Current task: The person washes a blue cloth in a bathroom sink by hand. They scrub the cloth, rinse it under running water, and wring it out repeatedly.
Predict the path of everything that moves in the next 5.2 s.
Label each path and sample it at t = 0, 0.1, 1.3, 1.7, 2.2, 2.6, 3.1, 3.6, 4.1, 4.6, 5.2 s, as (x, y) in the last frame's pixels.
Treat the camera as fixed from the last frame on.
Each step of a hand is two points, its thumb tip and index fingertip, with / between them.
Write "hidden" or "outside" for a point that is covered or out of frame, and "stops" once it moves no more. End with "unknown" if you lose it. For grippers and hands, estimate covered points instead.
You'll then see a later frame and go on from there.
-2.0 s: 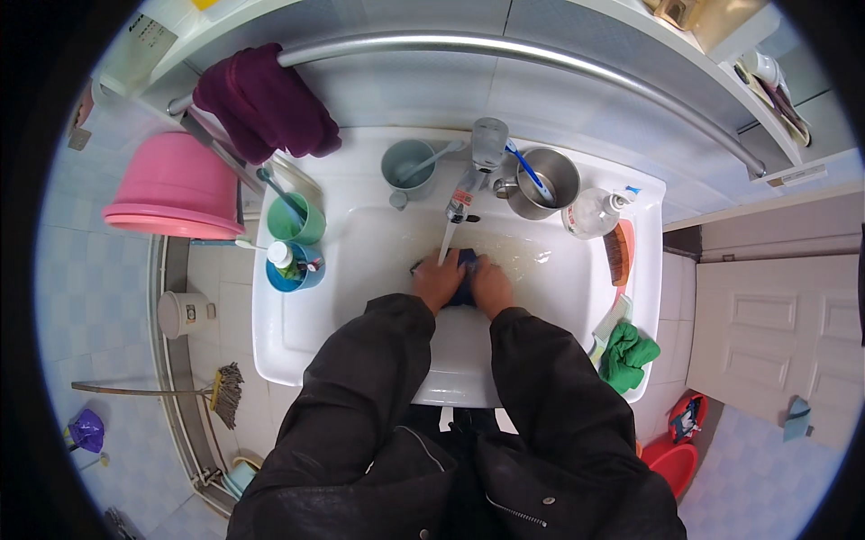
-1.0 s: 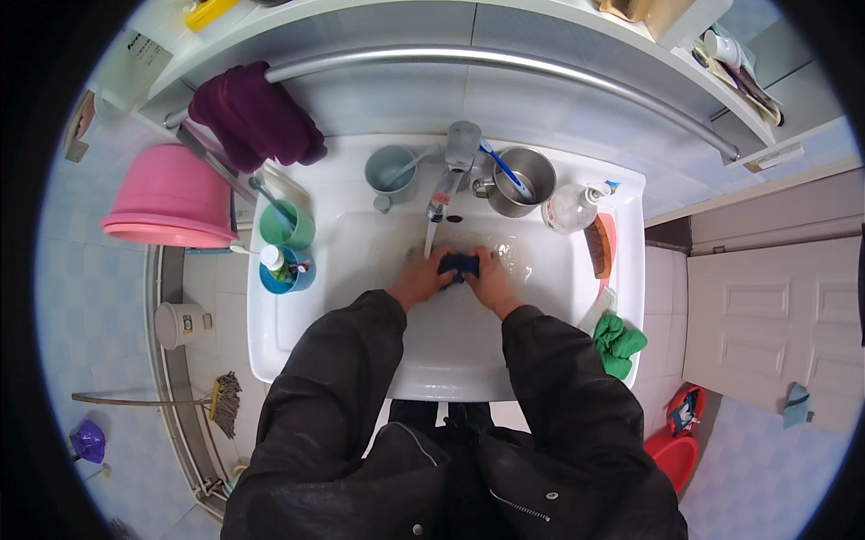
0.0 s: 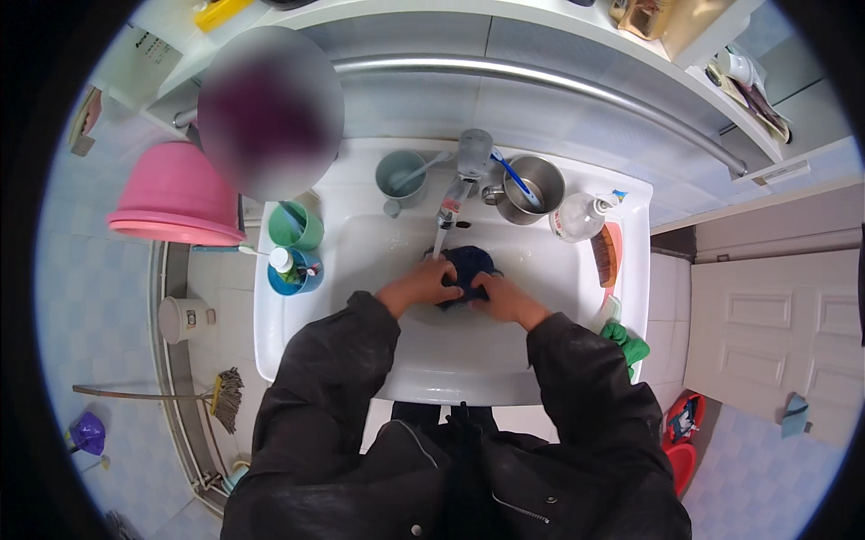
dark blue cloth: (465, 271) (463, 281) (460, 265) (460, 270) (461, 283) (456, 279) (456, 295) (467, 288) (456, 285) (522, 257) (524, 344)
left hand: (455, 286)/(454, 263) (451, 303)/(451, 278) (454, 292)/(454, 267) (453, 282)/(452, 259) (454, 291)/(454, 268) (449, 286)/(449, 264) (453, 283)/(450, 267) (447, 298)/(446, 275) (452, 288)/(450, 264) (507, 255)/(505, 237) (497, 344)/(513, 341)
right hand: (472, 299)/(477, 273) (473, 316)/(475, 281) (477, 286)/(471, 263) (468, 280)/(466, 259) (461, 301)/(471, 275) (466, 297)/(471, 273) (467, 291)/(468, 278) (479, 306)/(479, 279) (474, 285)/(471, 267) (549, 282)/(554, 255) (594, 334)/(599, 319)

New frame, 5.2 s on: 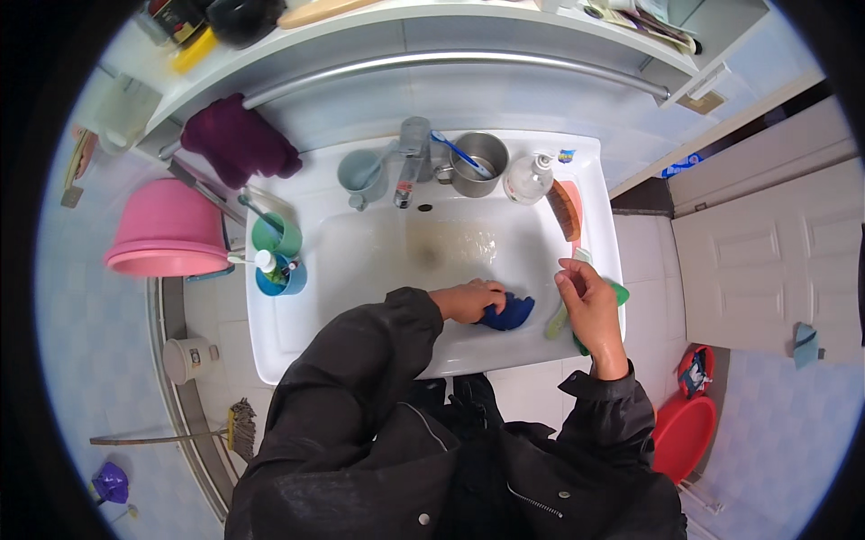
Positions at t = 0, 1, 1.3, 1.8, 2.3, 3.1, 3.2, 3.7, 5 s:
dark blue cloth: (506, 312) (454, 273) (435, 242) (420, 246) (418, 246) (400, 259) (411, 264) (421, 263) (431, 273)
left hand: (480, 316)/(494, 310) (461, 256)/(459, 251) (410, 252)/(398, 235) (434, 274)/(427, 247) (433, 268)/(427, 244) (388, 241)/(381, 228) (414, 249)/(408, 239) (425, 282)/(422, 259) (420, 300)/(415, 278)
right hand: (560, 278)/(564, 265) (467, 248)/(454, 258) (458, 238)/(466, 236) (439, 268)/(438, 234) (443, 268)/(437, 235) (441, 283)/(444, 263) (441, 270)/(446, 243) (445, 282)/(439, 259) (446, 237)/(449, 197)

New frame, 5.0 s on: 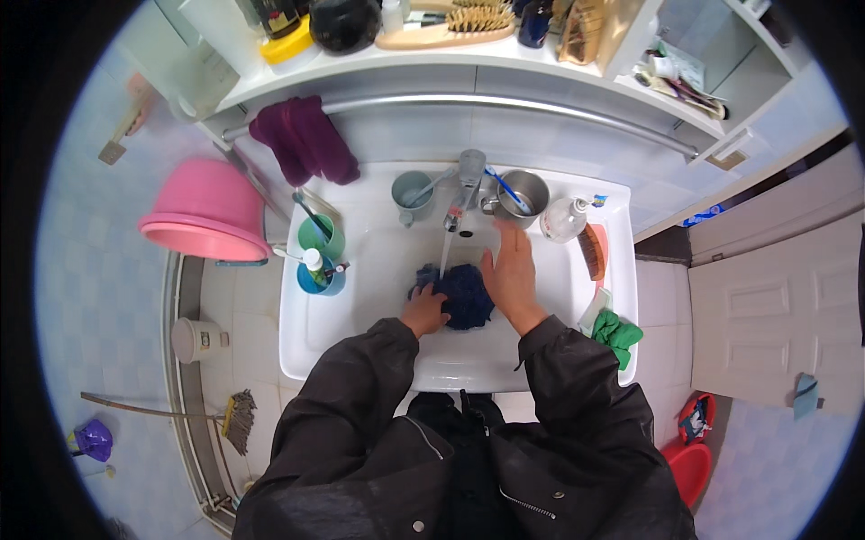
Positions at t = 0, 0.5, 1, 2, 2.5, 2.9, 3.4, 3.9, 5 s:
dark blue cloth: (461, 296) (459, 294) (456, 290) (418, 266) (418, 266) (430, 280) (417, 273) (507, 296) (415, 273)
left hand: (447, 320)/(445, 298) (447, 315)/(443, 299) (470, 321)/(481, 293) (451, 290)/(462, 275) (458, 290)/(465, 272) (424, 283)/(433, 269) (413, 260)/(418, 243) (505, 318)/(524, 296) (401, 266)/(401, 247)
right hand: (485, 263)/(492, 227) (493, 240)/(482, 196) (612, 405)/(619, 395) (613, 414)/(615, 409) (613, 417)/(615, 413) (611, 409)/(613, 404) (605, 406)/(607, 401) (610, 414)/(613, 409) (605, 401)/(608, 395)

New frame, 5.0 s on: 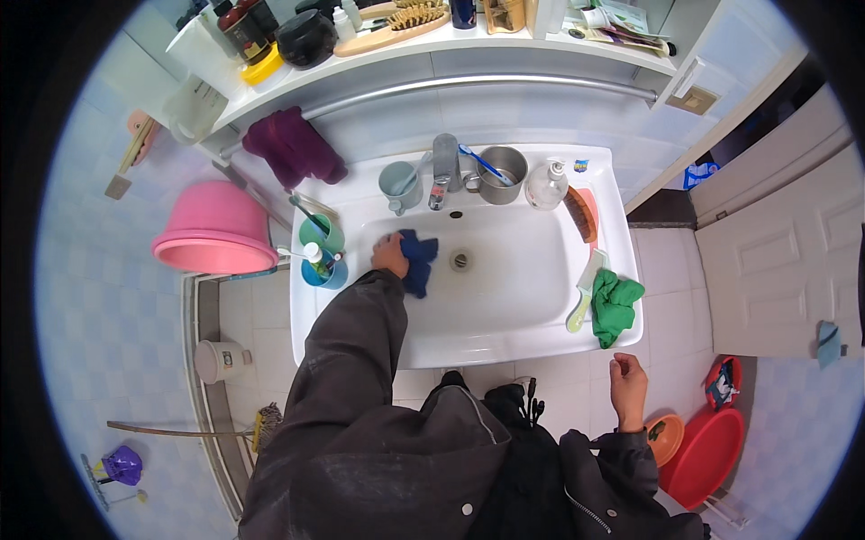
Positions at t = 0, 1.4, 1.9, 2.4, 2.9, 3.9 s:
dark blue cloth: (415, 261) (483, 289) (482, 284) (495, 274) (505, 262) (490, 265)
left hand: (402, 256)/(400, 238) (447, 214)/(453, 177) (495, 277)/(467, 245) (487, 271)/(490, 253) (505, 269)/(503, 234) (464, 226)/(478, 237)
right hand: (616, 362)/(618, 357) (633, 365)/(636, 359) (632, 379)/(635, 374) (557, 292)/(562, 276) (551, 240)/(506, 236) (510, 286)/(531, 254)

